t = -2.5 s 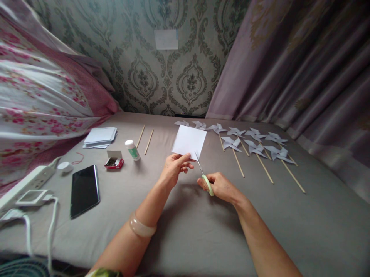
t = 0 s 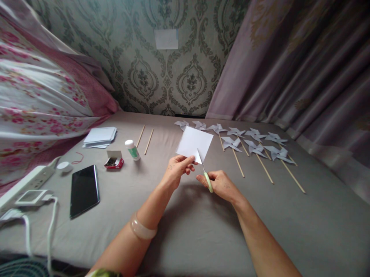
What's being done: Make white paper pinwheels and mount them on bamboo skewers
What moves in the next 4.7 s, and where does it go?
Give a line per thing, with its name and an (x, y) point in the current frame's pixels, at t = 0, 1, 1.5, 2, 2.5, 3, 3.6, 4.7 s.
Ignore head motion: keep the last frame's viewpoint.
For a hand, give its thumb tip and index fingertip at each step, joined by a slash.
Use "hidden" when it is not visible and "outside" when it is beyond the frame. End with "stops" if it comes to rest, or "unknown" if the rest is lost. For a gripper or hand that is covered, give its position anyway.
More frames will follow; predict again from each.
white paper square: (195, 144) (195, 146) (197, 149) (203, 160) (207, 151) (201, 150) (186, 142) (187, 144)
scissors with pale green handles: (205, 172) (204, 175) (231, 160) (228, 162) (228, 160) (221, 163) (202, 175) (200, 176)
left hand: (198, 157)/(195, 163) (195, 158)/(192, 160) (193, 163)/(190, 165) (191, 168)/(190, 167) (198, 157)/(194, 162) (206, 163)/(199, 170) (191, 154)/(187, 158) (192, 156)/(188, 159)
right hand: (196, 179)/(209, 187) (196, 180)/(206, 190) (219, 159)/(218, 165) (215, 167)/(219, 169) (215, 162)/(222, 169) (207, 163)/(214, 172) (194, 178)/(201, 190) (191, 183)/(204, 191)

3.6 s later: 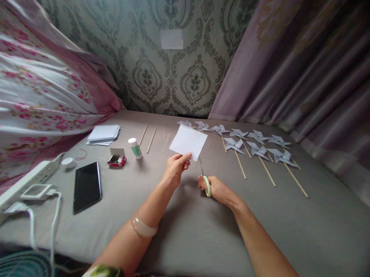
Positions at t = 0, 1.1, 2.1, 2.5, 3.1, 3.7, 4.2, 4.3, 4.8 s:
white paper square: (188, 142) (190, 144) (189, 143) (189, 143) (192, 143) (192, 144) (191, 144) (192, 144) (195, 146)
scissors with pale green handles: (203, 175) (202, 176) (201, 175) (202, 175) (203, 174) (203, 173) (202, 173) (202, 174) (228, 164)
right hand: (196, 178)/(202, 190) (193, 183)/(205, 191) (193, 181)/(206, 191) (194, 182)/(208, 190) (194, 180)/(204, 190) (194, 179)/(207, 190) (194, 179)/(208, 189) (193, 180)/(206, 189) (219, 161)/(216, 172)

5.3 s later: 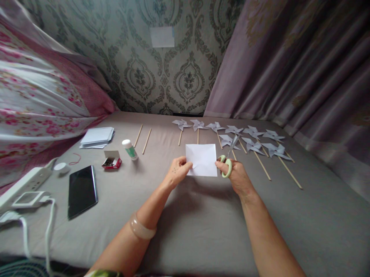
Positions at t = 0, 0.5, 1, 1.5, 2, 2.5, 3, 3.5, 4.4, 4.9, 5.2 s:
white paper square: (201, 159) (203, 153) (200, 149) (183, 141) (185, 142) (185, 142) (185, 143) (184, 142) (184, 141) (185, 142) (188, 142)
scissors with pale green handles: (227, 159) (224, 160) (219, 160) (199, 174) (198, 175) (197, 174) (197, 174) (197, 174) stops
left hand: (190, 166)/(194, 167) (191, 154)/(191, 160) (201, 162)/(199, 162) (186, 152)/(181, 156) (188, 153)/(183, 157) (188, 153)/(184, 156) (188, 153)/(184, 156) (188, 153)/(184, 156) (187, 153)/(182, 158) (189, 153)/(184, 159) (191, 154)/(185, 160)
right hand: (216, 162)/(219, 167) (212, 162)/(217, 167) (207, 161)/(212, 169) (191, 176)/(198, 189) (190, 180)/(200, 190) (188, 182)/(201, 189) (189, 182)/(201, 190) (189, 180)/(200, 189) stops

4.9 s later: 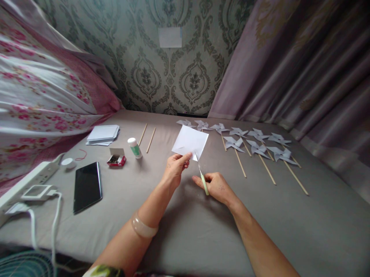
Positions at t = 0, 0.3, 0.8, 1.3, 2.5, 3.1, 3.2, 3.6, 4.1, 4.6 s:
white paper square: (190, 142) (193, 142) (192, 142) (191, 145) (201, 162) stops
scissors with pale green handles: (201, 174) (203, 173) (202, 172) (202, 173) (239, 187) (241, 185) (242, 186) (242, 187) (242, 192) (242, 192)
left hand: (194, 154)/(188, 159) (196, 155)/(189, 161) (195, 155)/(189, 160) (195, 156)/(189, 161) (196, 166)/(194, 163) (184, 160)/(182, 158) (179, 162)/(176, 162) (140, 160)/(136, 155) (141, 158)/(127, 150) (142, 152)/(134, 147)
right hand: (193, 180)/(202, 189) (193, 179)/(204, 189) (193, 177)/(206, 189) (193, 177)/(206, 189) (234, 192)/(246, 201) (237, 188)/(244, 194) (237, 188)/(244, 193) (238, 186)/(243, 189) (215, 170)/(216, 166) (213, 173)/(214, 169)

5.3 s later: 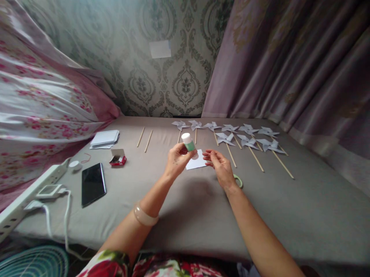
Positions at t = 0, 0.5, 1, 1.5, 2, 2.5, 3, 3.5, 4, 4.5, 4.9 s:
green and white glue stick: (190, 145) (195, 151) (206, 148) (195, 149) (194, 151) (194, 151) (195, 151) (196, 150) (197, 150) (197, 152) (201, 145)
left hand: (197, 151)/(193, 151) (200, 155)/(199, 155) (190, 165)/(195, 162) (188, 165)/(192, 166) stops
right hand: (211, 152)/(205, 153) (198, 161)/(200, 156) (209, 147)/(212, 144) (194, 148)/(195, 141) (193, 150)/(193, 144) (197, 149)/(191, 141) (192, 149)/(194, 144) (196, 149)/(194, 141) (196, 149)/(195, 143) (199, 150)/(192, 144) (204, 142)/(203, 137)

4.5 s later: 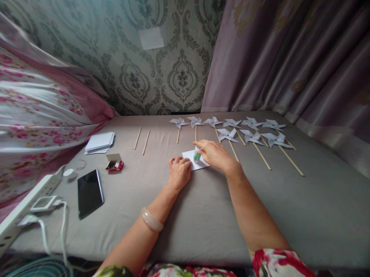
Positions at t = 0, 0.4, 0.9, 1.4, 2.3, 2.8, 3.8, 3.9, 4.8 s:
green and white glue stick: (198, 154) (202, 146) (178, 144) (157, 149) (157, 153) stops
left hand: (190, 165)/(193, 167) (190, 166)/(193, 167) (180, 152)/(179, 148) (165, 152)/(164, 155) unknown
right hand: (200, 151)/(192, 144) (205, 142)/(204, 137) (189, 146)/(190, 144) (192, 158)/(191, 159) (194, 172)/(193, 170) (193, 171)/(194, 171) (199, 169)/(197, 168) (198, 169)/(196, 168) (198, 170)/(197, 172)

